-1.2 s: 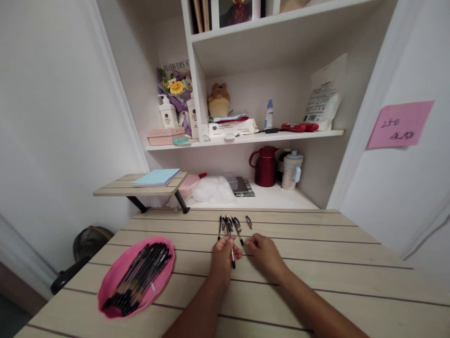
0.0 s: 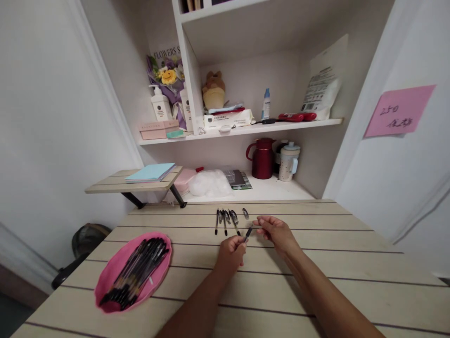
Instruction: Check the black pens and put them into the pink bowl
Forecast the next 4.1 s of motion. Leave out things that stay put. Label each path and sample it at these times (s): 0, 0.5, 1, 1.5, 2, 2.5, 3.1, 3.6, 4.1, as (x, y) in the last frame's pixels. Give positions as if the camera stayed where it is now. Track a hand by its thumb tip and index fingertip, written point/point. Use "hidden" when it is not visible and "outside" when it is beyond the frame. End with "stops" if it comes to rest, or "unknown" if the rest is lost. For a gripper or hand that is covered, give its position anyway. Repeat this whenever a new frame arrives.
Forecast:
right hand: (257, 221)/(258, 220) (254, 223)/(253, 223) (252, 226)/(252, 226) (252, 226)/(254, 229) (252, 227)/(250, 227) (252, 228)/(253, 228) (253, 229)/(253, 229) (255, 227)/(253, 230) (242, 212)/(246, 210)

